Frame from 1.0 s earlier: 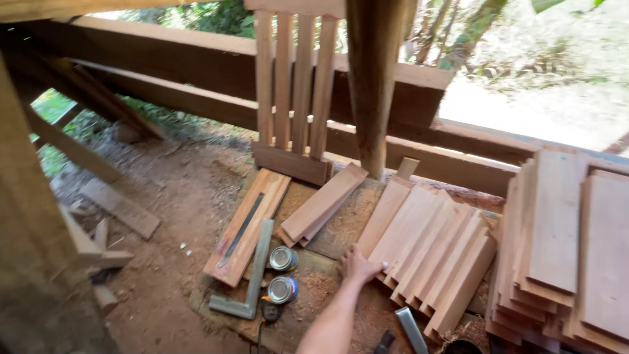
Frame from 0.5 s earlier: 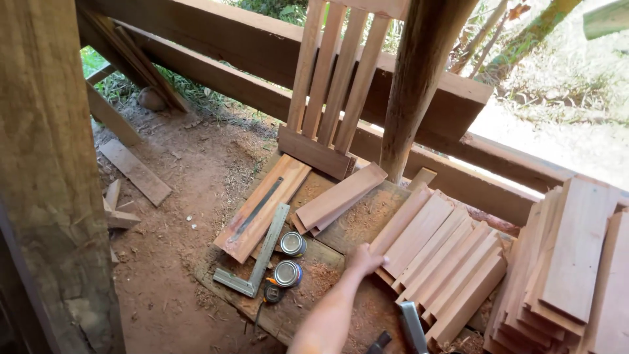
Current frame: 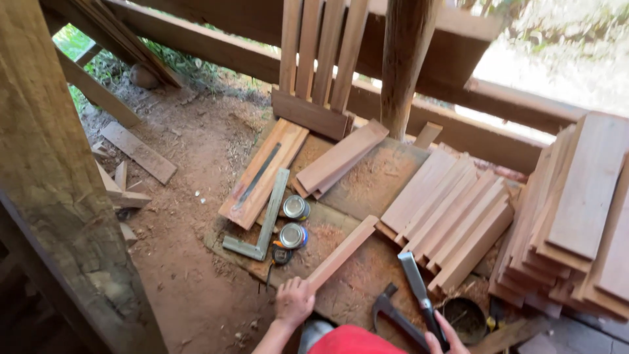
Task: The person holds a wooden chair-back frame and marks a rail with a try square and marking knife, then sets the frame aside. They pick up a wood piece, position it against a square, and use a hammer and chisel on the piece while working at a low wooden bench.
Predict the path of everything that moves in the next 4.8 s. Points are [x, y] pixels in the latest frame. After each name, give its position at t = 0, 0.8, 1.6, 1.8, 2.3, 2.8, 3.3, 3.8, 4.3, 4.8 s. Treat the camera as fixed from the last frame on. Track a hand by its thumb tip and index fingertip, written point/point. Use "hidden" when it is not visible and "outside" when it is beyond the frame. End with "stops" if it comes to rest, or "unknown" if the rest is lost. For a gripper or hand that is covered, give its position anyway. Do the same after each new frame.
flat wooden slat with tenon ends: [336, 260] [327, 280] [344, 289] [344, 289] [344, 289] [344, 289] [344, 289] [326, 291] [327, 302] [333, 293]
chisel with black handle: [424, 300] [414, 304] [359, 291] [325, 251] [345, 265] [348, 250] [427, 302] [400, 299] [403, 312] [407, 316]
left hand: [311, 293]/[306, 285] [319, 297]/[305, 269] [370, 285]/[369, 283] [342, 255]/[342, 252] [364, 257]/[352, 255] [364, 254]/[360, 245] [404, 327]/[398, 294] [338, 300]/[322, 269] [339, 305]/[327, 275] [338, 308]/[329, 277]
right hand: [428, 339]/[437, 319] [420, 337]/[430, 311] [427, 329]/[428, 319] [428, 353]/[438, 333] outside/[442, 344] outside/[440, 345] [418, 310]/[411, 289] [403, 338]/[406, 312] [411, 344]/[416, 317] [420, 346]/[419, 323]

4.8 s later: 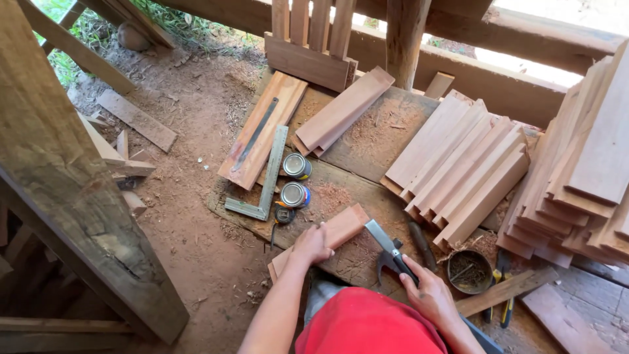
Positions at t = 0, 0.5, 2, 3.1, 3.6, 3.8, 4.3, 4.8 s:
chisel with black handle: [393, 252] [390, 248] [376, 229] [407, 244] [402, 243] [408, 244] [414, 248] [344, 217]
left hand: [330, 252]/[320, 225] [331, 252]/[322, 223] [328, 245]/[316, 218] [320, 242]/[327, 250] [330, 247]/[325, 219] [324, 250]/[323, 221] [332, 244]/[327, 219] [355, 219]/[354, 216]
right hand: [405, 278]/[405, 258] [397, 269]/[398, 249] [383, 246]/[383, 230] [415, 271]/[422, 253] [411, 271]/[416, 251] [416, 272]/[422, 252] [420, 280]/[423, 257] [415, 279]/[416, 268]

